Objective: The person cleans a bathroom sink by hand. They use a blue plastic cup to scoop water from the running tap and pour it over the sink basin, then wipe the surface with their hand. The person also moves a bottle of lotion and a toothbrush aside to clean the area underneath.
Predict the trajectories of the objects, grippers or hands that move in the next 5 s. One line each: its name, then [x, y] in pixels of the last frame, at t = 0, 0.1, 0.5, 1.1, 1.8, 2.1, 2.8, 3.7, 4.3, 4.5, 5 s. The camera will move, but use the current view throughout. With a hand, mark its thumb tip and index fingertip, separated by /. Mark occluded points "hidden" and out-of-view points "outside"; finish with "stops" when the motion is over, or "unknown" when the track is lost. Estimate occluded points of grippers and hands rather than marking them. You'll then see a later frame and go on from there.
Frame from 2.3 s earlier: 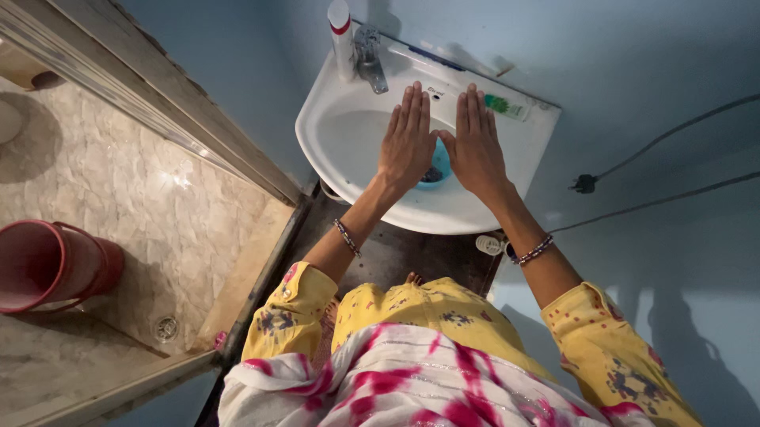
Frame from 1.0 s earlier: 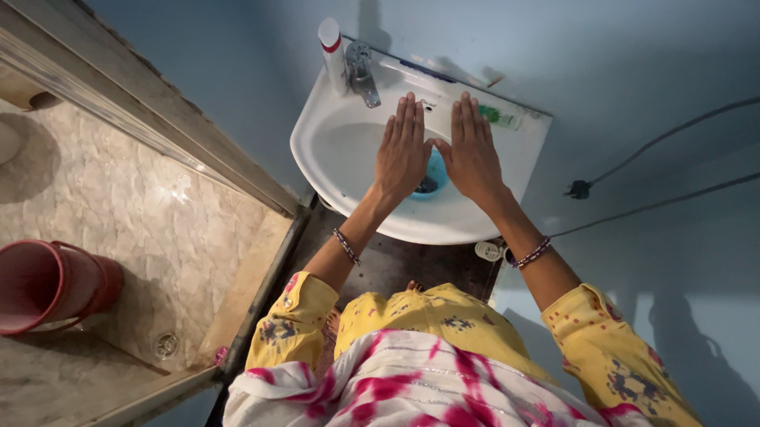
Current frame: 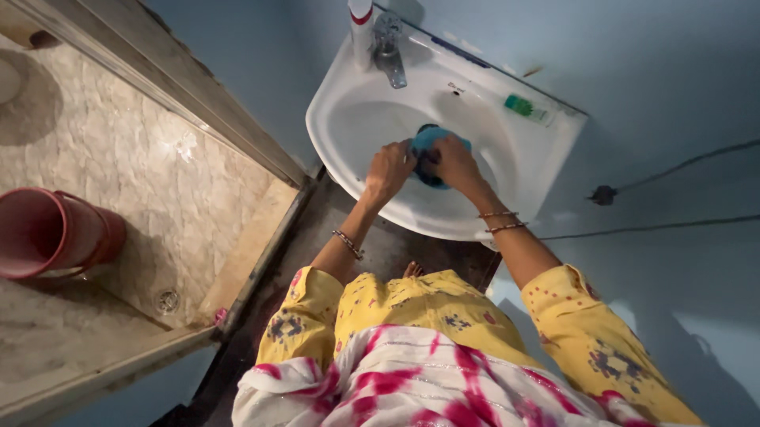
blue plastic cup: [437, 155] [433, 157] [439, 146] [412, 130] [405, 106] [406, 119] [415, 113] [414, 113] [405, 112] [403, 113] [399, 109]
dark scrubbing pad: [429, 163] [427, 158] [435, 153] [408, 130] [403, 118] [405, 117] [412, 113] [412, 113] [402, 113] [398, 113] [394, 111]
white lotion bottle with red band: [362, 33] [362, 33] [362, 33] [362, 33] [381, 91] [400, 110] [530, 113] [578, 115] [555, 113] stops
left hand: [413, 153]/[411, 143] [410, 152]/[408, 141] [414, 145]/[414, 129] [386, 130]/[384, 124] [375, 113]/[373, 111] [380, 120]/[377, 117] [387, 119]/[384, 117] [385, 119]/[385, 111] [376, 120]/[376, 118] [375, 120]/[374, 117] [372, 118]/[369, 113]
right hand: [426, 165]/[438, 157] [429, 162]/[438, 154] [433, 154]/[433, 139] [402, 63]/[411, 45] [393, 45]/[372, 22] [388, 54]/[391, 13] [527, 122]/[546, 89] [565, 121]/[605, 70] [481, 48]/[506, 23] [374, 18]/[405, 7] [386, 46]/[388, 24]

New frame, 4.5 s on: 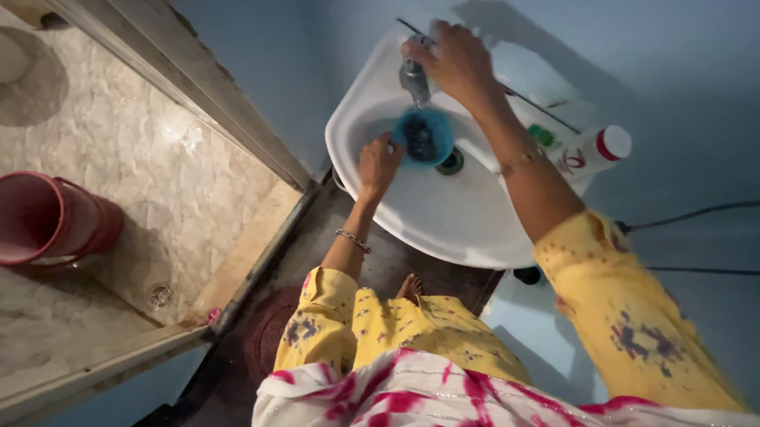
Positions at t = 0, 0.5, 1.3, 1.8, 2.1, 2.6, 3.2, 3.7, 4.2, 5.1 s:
blue plastic cup: [424, 138] [421, 134] [424, 152] [424, 166] [437, 174] [423, 164] [384, 146] [387, 143] [377, 140] [372, 137]
dark scrubbing pad: [419, 138] [416, 136] [419, 152] [425, 164] [418, 187] [471, 142] hidden hidden [440, 233] [388, 208]
chrome tap knob: [419, 49] [416, 54] [406, 52] [389, 70] stops
left hand: [396, 142]/[394, 139] [393, 140]/[390, 134] [395, 156]/[392, 151] [399, 167]/[396, 162] [408, 174]/[405, 170] [395, 165]/[391, 156] [356, 150]/[353, 142] [355, 145]/[353, 137] [346, 141]/[341, 129] [340, 139]/[333, 124]
right hand: [408, 49]/[437, 40] [413, 73]/[416, 53] [397, 44]/[427, 56] [425, 150]/[427, 147] [412, 189]/[415, 175] [459, 148]/[463, 135] [428, 220]/[429, 214] [446, 249]/[451, 241] [419, 248]/[424, 232] [393, 231]/[386, 208]

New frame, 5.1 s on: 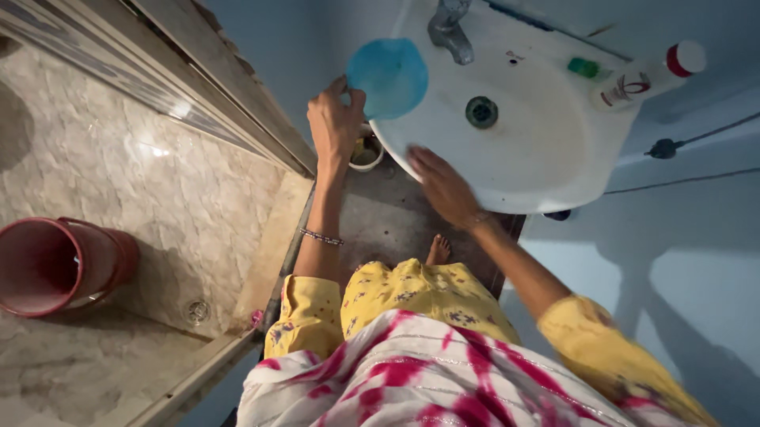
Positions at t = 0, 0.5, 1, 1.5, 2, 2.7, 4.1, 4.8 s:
blue plastic cup: [387, 78] [378, 75] [385, 70] [395, 61] [348, 31] [341, 41] [356, 38] [363, 32]
dark scrubbing pad: [414, 155] [401, 138] [419, 118] [421, 104] [389, 62] outside hidden hidden
left hand: [353, 88]/[341, 73] [346, 85]/[338, 72] [353, 82]/[342, 56] [365, 90]/[365, 43] [316, 51]/[301, 33] [312, 60]/[295, 46] [329, 56]/[313, 43] [334, 52]/[319, 39]
right hand: [424, 179]/[412, 156] [406, 167]/[401, 141] [424, 113]/[430, 105] [435, 79]/[421, 78] [381, 71]/[393, 39] [378, 4]/outside [361, 106]/[387, 80] [422, 102]/[436, 72]

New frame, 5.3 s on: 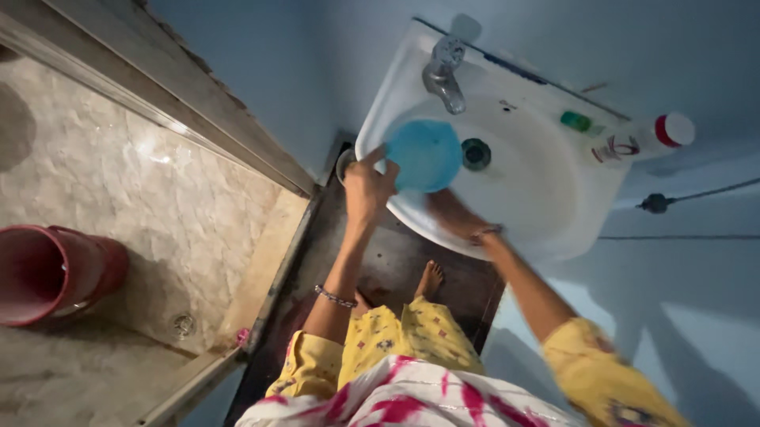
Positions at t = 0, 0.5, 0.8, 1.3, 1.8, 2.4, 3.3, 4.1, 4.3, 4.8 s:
blue plastic cup: [423, 155] [434, 155] [449, 150] [497, 160] [436, 115] [394, 93] [405, 90] [402, 94] [403, 93] [405, 109]
dark scrubbing pad: hidden hidden hidden [489, 201] [438, 198] [471, 152] [430, 179] [419, 190] [413, 183] [396, 166]
left hand: [391, 162]/[385, 145] [404, 159]/[394, 144] [414, 157]/[407, 131] [464, 173]/[491, 140] [399, 137]/[388, 113] [364, 118]/[347, 94] [373, 111]/[358, 87] [371, 119]/[355, 92] [373, 120]/[357, 92] [374, 129]/[362, 103]
right hand: [434, 200]/[442, 173] [419, 199]/[416, 183] [486, 203]/[514, 174] [501, 181]/[491, 179] [443, 214]/[445, 193] [463, 170]/[474, 145] [433, 191]/[436, 182] [428, 195]/[428, 190] [459, 237]/[462, 215] [393, 187]/[398, 168]

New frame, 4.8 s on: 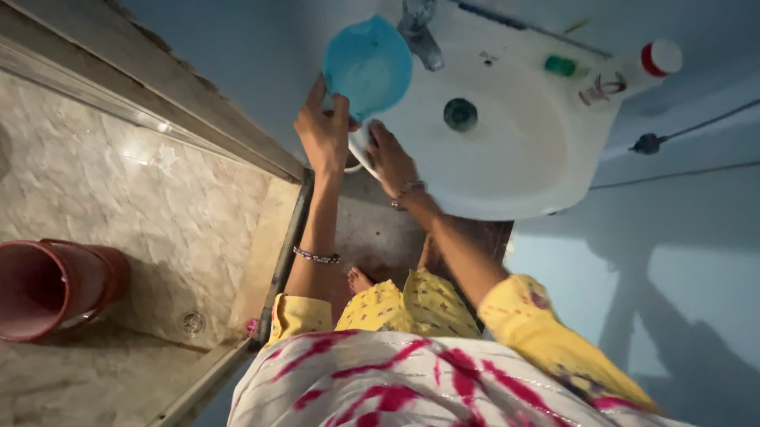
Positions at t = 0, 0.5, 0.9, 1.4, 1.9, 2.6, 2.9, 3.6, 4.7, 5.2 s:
blue plastic cup: [368, 68] [345, 72] [295, 93] [294, 94] [296, 102] [280, 103] [276, 109] [284, 99] [443, 104] [443, 104]
dark scrubbing pad: [374, 134] hidden hidden hidden hidden hidden hidden hidden outside outside
left hand: [338, 94]/[323, 68] [319, 101]/[303, 79] [278, 120]/[262, 106] [278, 120]/[264, 108] [277, 131]/[261, 112] [262, 135]/[248, 112] [259, 140]/[246, 119] [267, 131]/[249, 108] [404, 110]/[394, 88] [369, 98]/[363, 73]
right hand: [374, 156]/[376, 136] [425, 175]/[425, 152] [346, 70]/[371, 34] [359, 18]/outside [365, 10]/outside [361, 43]/[366, 44] [358, 87]/[365, 78] [365, 155]/[368, 121] outside [379, 1]/outside

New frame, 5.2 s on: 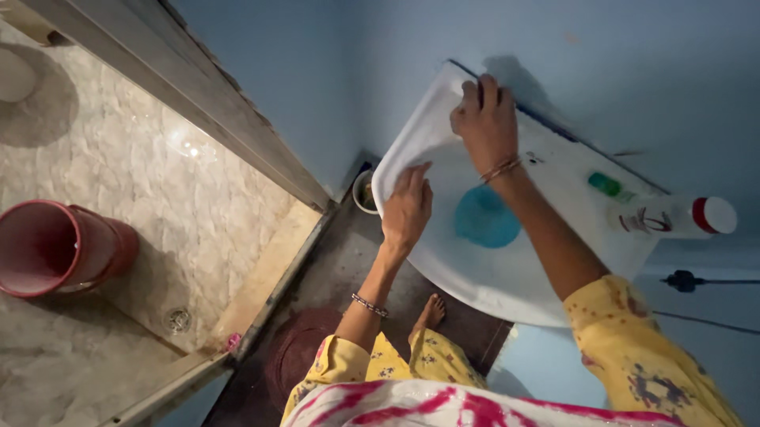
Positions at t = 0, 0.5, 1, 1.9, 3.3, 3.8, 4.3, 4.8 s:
dark scrubbing pad: [484, 90] [460, 72] [451, 123] hidden [436, 137] hidden hidden hidden
left hand: [425, 184]/[427, 163] [389, 174]/[382, 149] [392, 175]/[397, 157] [384, 172]/[394, 152] [365, 172]/[389, 152] [369, 174]/[392, 159] [345, 192]/[366, 177] [362, 188]/[362, 167]
right hand: [458, 109]/[466, 90] [410, 95]/[443, 62] [433, 124]/[451, 93] [419, 114]/[446, 96] [397, 153]/[411, 123] [437, 266]/[457, 241] [413, 94]/[426, 101] [443, 94]/[451, 90]

